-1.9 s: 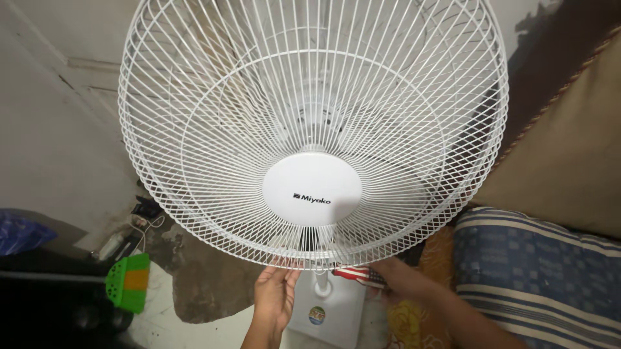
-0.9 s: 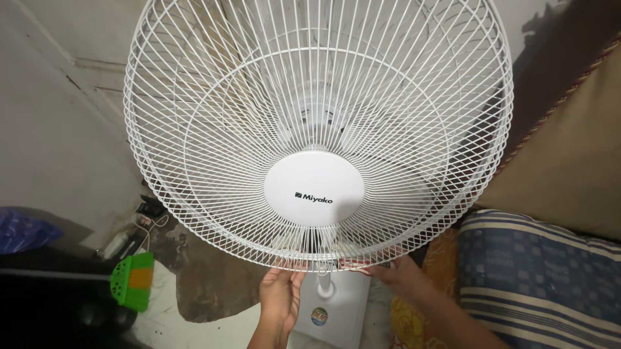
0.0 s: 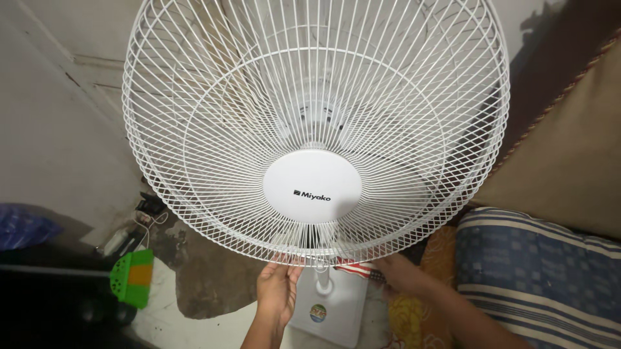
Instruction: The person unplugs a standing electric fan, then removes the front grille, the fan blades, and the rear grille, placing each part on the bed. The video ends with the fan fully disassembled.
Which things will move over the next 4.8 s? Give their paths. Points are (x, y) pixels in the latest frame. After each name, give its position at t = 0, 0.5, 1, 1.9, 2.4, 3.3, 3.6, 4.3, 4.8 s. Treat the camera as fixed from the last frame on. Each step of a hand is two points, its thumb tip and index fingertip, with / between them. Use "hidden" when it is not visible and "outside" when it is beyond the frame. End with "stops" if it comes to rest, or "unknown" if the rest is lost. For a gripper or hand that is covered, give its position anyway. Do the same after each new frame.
screwdriver with stars-and-stripes handle: (357, 269) (363, 262) (356, 267) (358, 261) (360, 265) (357, 258) (355, 262) (355, 259) (376, 260)
left hand: (287, 261)/(290, 249) (286, 260)/(290, 251) (283, 258)/(288, 248) (282, 258)/(287, 247) (229, 252)/(280, 230) (243, 245)/(277, 223) (240, 245)/(278, 224) (238, 246)/(279, 223) (229, 261)/(273, 243)
right hand: (374, 267)/(370, 258) (373, 250)/(369, 250) (374, 253)/(367, 259) (377, 256)/(373, 241) (369, 250)/(364, 260) (370, 244)/(368, 247) (370, 242)/(363, 253) (365, 256)/(363, 247) (401, 259)/(400, 251)

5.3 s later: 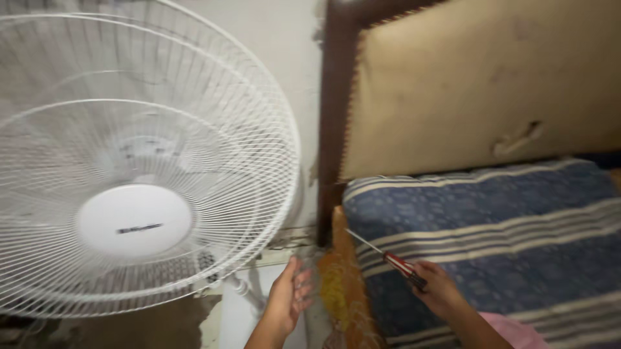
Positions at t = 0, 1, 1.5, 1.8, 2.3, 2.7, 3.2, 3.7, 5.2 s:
white wire front fan grille: (128, 184) (128, 184) (128, 184) (121, 207) (80, 212) (88, 195) (84, 200) (75, 202) (61, 215)
left hand: (291, 261)/(301, 265) (331, 239)/(334, 240) (214, 246)/(222, 234) outside outside outside outside outside outside
right hand: (418, 266)/(417, 266) (406, 247)/(409, 241) (283, 175)/(299, 168) (295, 154)/(293, 157) (236, 89)/(280, 76) (242, 33)/(259, 69) (235, 40)/(258, 71) (221, 36)/(244, 55) (141, 39)/(167, 3)

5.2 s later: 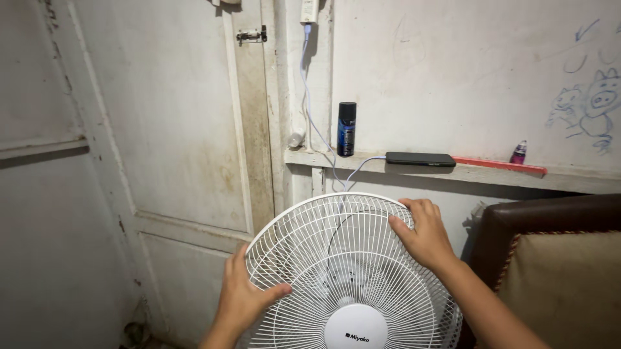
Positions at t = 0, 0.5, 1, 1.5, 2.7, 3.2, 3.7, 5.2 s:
white wire front fan grille: (349, 302) (347, 304) (343, 306) (344, 303) (343, 303) (345, 303) (346, 301) outside
left hand: (288, 291)/(245, 244) (283, 320)/(230, 286) (275, 329)/(231, 302) (276, 330)/(229, 304) (279, 312)/(222, 266) (279, 313)/(231, 267) (281, 314)/(228, 267) (276, 335)/(256, 302)
right hand: (393, 220)/(402, 202) (339, 201)/(362, 194) (344, 205)/(361, 193) (348, 202)/(365, 194) (462, 302)/(437, 304) (459, 299)/(439, 303) (458, 305)/(440, 305) outside

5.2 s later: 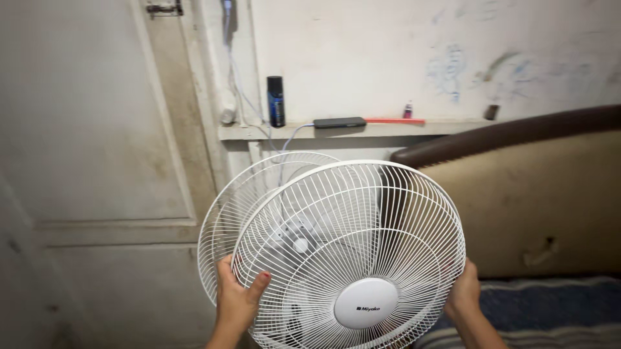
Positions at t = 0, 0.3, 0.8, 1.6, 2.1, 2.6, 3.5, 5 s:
white wire front fan grille: (352, 269) (384, 291) (469, 343) (576, 346) (579, 346) (539, 348) outside outside
left hand: (268, 274)/(238, 257) (264, 261)/(272, 262) (338, 256)/(350, 251) (423, 282)/(420, 285) (418, 302)/(421, 299) (399, 314)/(400, 303) (598, 316)/(607, 309) (510, 316)/(512, 311)
right hand: (463, 257)/(446, 255) (526, 298)/(503, 290) outside outside outside outside outside outside

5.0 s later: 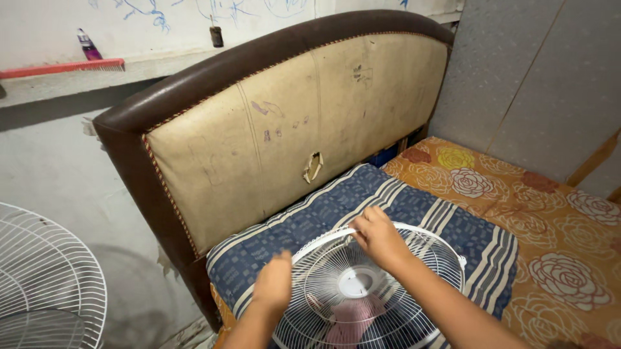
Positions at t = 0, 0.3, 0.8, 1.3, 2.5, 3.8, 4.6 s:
white wire front fan grille: (359, 285) (360, 284) (364, 281) (336, 293) (371, 272) (372, 291) (369, 289)
left hand: (283, 266)/(285, 258) (282, 270)/(286, 265) (278, 282)/(281, 273) (274, 257)/(274, 252) (320, 230)/(326, 225) (350, 237)/(353, 236) (313, 252)/(319, 247)
right hand: (353, 235)/(354, 227) (348, 238)/(350, 229) (341, 238)/(342, 227) (367, 230)/(359, 220) (413, 229)/(422, 220) (384, 240)/(384, 233) (391, 241)/(395, 233)

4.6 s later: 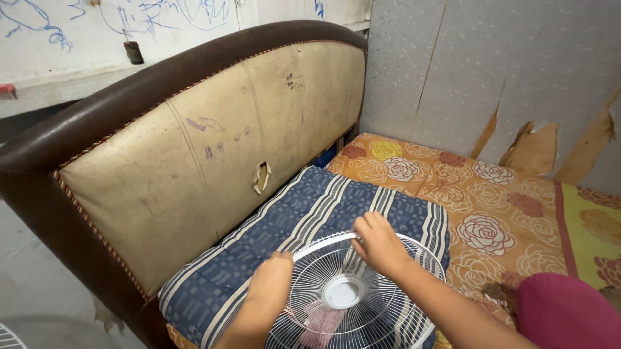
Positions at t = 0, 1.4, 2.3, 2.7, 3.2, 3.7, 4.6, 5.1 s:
white wire front fan grille: (344, 292) (347, 290) (331, 238) (344, 260) (332, 262) stops
left hand: (279, 268)/(284, 261) (283, 259)/(280, 248) (247, 264)/(245, 254) (230, 307)/(229, 295) (245, 301)/(243, 292) (186, 328)/(183, 315) outside outside
right hand: (353, 239)/(356, 230) (345, 233)/(344, 224) (389, 233)/(395, 238) (394, 293)/(393, 289) (371, 258)/(367, 259) (287, 246)/(280, 246) outside outside

